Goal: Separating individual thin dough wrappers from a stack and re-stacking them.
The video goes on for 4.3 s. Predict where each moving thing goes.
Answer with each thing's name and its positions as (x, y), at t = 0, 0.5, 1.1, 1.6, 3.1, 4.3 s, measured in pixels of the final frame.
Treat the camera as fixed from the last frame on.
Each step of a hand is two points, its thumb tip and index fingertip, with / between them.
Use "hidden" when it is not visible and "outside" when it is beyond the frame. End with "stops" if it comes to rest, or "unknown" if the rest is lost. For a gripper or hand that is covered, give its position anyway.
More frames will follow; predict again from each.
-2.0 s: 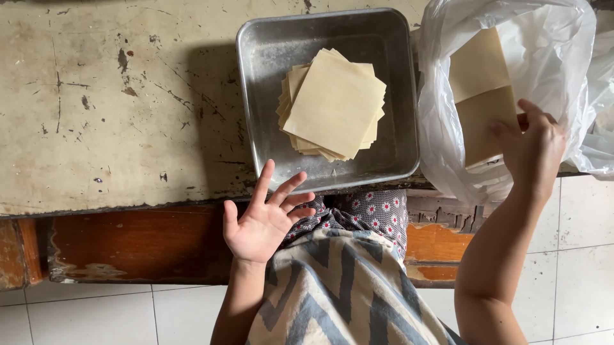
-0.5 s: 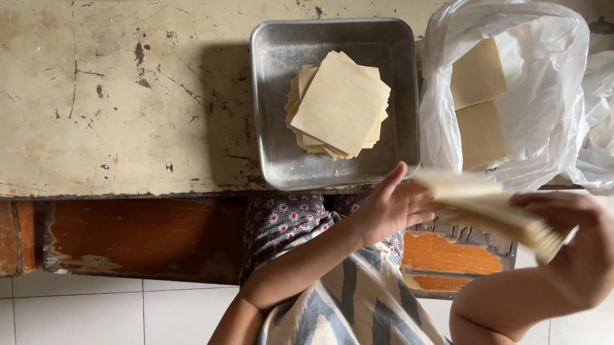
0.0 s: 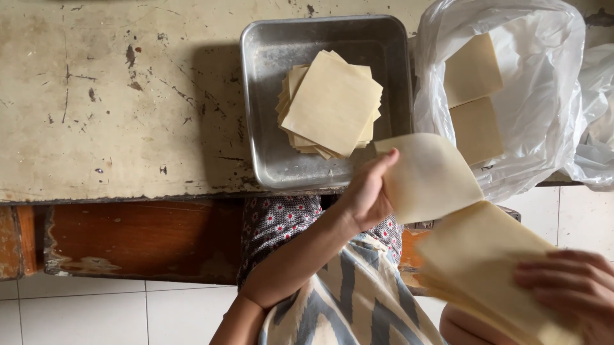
stack of square dough wrappers: (494, 270) (496, 277) (497, 285) (488, 284) (375, 196) (381, 208)
thin square dough wrapper: (429, 176) (391, 158) (345, 109) (343, 107) stops
left hand: (395, 152)/(418, 152) (365, 154)/(349, 184) (331, 81)/(326, 78) (320, 70)/(309, 84) (346, 185)/(397, 175) (342, 176)/(400, 177)

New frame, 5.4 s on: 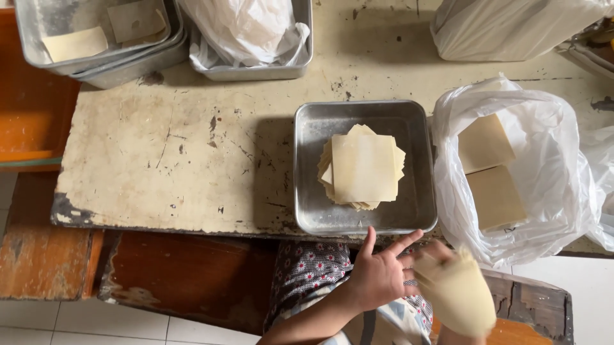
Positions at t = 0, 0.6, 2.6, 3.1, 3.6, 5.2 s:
stack of square dough wrappers: (457, 290) (454, 280) (384, 276) (433, 283) (517, 300) (381, 271)
left hand: (371, 224)/(422, 232) (370, 227)/(422, 235) (374, 237)/(420, 259) (371, 233)/(413, 246) (372, 234)/(424, 242) (380, 235)/(417, 244)
right hand: (431, 268)/(431, 273) (434, 254)/(430, 250) (402, 240)/(400, 240) (416, 264)/(410, 253) (449, 266)/(449, 263) (407, 240)/(400, 231)

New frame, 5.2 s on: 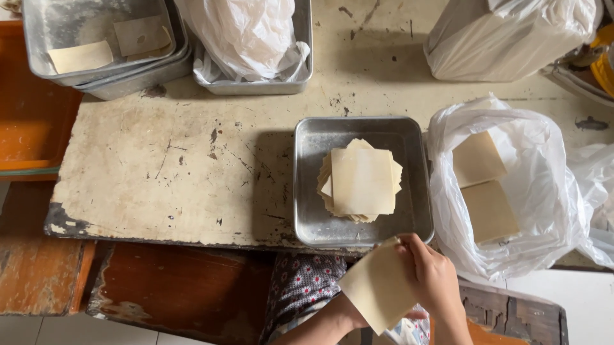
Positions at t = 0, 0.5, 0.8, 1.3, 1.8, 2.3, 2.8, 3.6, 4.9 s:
stack of square dough wrappers: (381, 286) (443, 289) (386, 281) (391, 261) (385, 259) (367, 267) (360, 283) (353, 268) (374, 266)
thin square dough wrapper: hidden hidden hidden hidden (393, 264) (468, 264) (375, 217) (350, 167) (350, 167)
left hand: (380, 249)/(417, 258) (375, 243)/(417, 251) (377, 249)/(412, 259) (386, 265)/(409, 242) (379, 265)/(391, 224) (344, 258)/(382, 229) (339, 265)/(381, 245) (332, 266)/(371, 233) (360, 268)/(384, 236)
right hand: (407, 254)/(399, 246) (414, 261)/(413, 261) (402, 239)/(397, 232) (380, 324)/(386, 258) (396, 302)/(392, 300) (524, 281)/(522, 283) (422, 199)/(425, 203) (386, 168)/(381, 154) (371, 315)/(377, 310)

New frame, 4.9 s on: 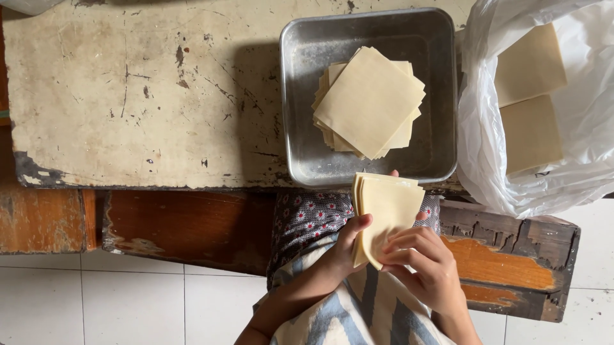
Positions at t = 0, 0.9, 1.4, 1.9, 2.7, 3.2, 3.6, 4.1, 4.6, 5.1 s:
stack of square dough wrappers: (386, 213) (383, 213) (377, 219) (372, 227) (349, 219) (369, 209) (376, 210) (368, 225) (365, 218) (354, 212)
thin square dough wrapper: (391, 218) (389, 217) (516, 207) (375, 132) (372, 104) (372, 104) (372, 104) (372, 104) (372, 104) hidden
thin square dough wrapper: hidden hidden hidden hidden hidden hidden (383, 215) (427, 214) (473, 200) (390, 98)
left hand: (370, 217)/(399, 176) (367, 218)/(393, 178) (356, 218)/(395, 176) (351, 223)/(394, 192) (325, 216)/(366, 175) (345, 207)/(385, 174) (352, 210)/(388, 177) (355, 218)/(390, 180) (346, 215)/(382, 179) (335, 207)/(371, 169)
right hand: (381, 266)/(388, 260) (388, 259)/(391, 255) (588, 232)/(567, 237) (444, 98)/(444, 102) (421, 89)/(451, 58) (347, 277)/(350, 225) (371, 254)/(371, 243) (465, 233)/(469, 232) (513, 207)/(525, 213) (429, 104)/(428, 94)

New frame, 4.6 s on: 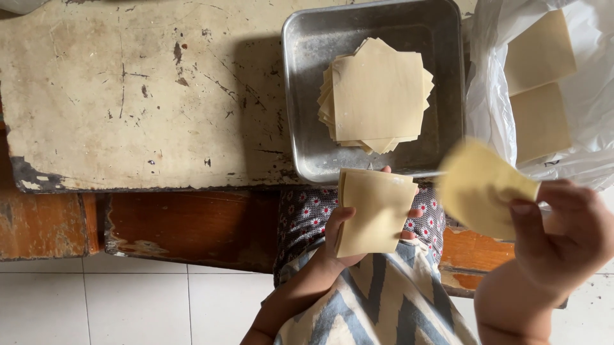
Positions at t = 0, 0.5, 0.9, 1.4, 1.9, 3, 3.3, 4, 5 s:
stack of square dough wrappers: (374, 212) (363, 206) (359, 207) (360, 207) (363, 205) (369, 215) (383, 224) (399, 237) (393, 227)
thin square dough wrapper: (485, 190) (398, 88) (385, 93) (389, 95) (380, 96) (380, 96) (380, 96) (380, 96) hidden
thin square dough wrapper: hidden hidden hidden hidden hidden (410, 203) (434, 207) (550, 179) (383, 98)
left hand: (355, 210)/(389, 171) (344, 202)/(378, 162) (338, 201)/(371, 162) (339, 200)/(371, 162) (333, 191)/(371, 173) (347, 203)/(386, 163) (371, 230)/(403, 181) (371, 241)/(378, 242) (370, 228)/(397, 221)
right hand: (525, 195)/(538, 201) (437, 93)/(436, 83) (418, 106)/(422, 85) (414, 117)/(428, 91) (377, 223)/(390, 187) (451, 214)/(450, 212) (484, 208)/(483, 211) (606, 176)/(576, 170) (414, 159)/(425, 129)

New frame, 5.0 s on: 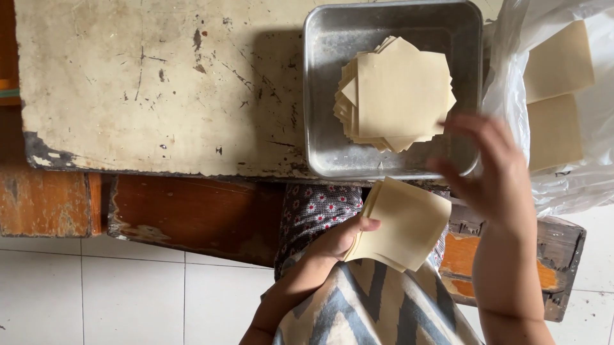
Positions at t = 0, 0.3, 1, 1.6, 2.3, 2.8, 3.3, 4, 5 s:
stack of square dough wrappers: (401, 225) (402, 227) (391, 220) (387, 214) (401, 202) (400, 200) (399, 224) (394, 215) (395, 209)
thin square dough wrapper: hidden (413, 223) (395, 98) (390, 76) (390, 76) (390, 76) (390, 76) (390, 76) hidden
thin square dough wrapper: hidden hidden hidden hidden (406, 199) (404, 197) (470, 215) (410, 99) (403, 92)
left hand: (378, 225)/(405, 220) (382, 225)/(390, 222) (373, 220)/(395, 201) (351, 193)/(392, 190) (369, 182)/(393, 232) (367, 179)/(409, 168) (386, 219)/(411, 214) (371, 217)/(395, 204) (362, 189)/(403, 180)
right hand: (431, 157)/(444, 126) (418, 210)/(417, 180) (424, 61)/(429, 59) (413, 166)/(423, 146) (381, 237)/(381, 233) (381, 237)/(385, 234) (533, 208)/(536, 209) (482, 73)/(485, 67) (420, 169)/(439, 148)

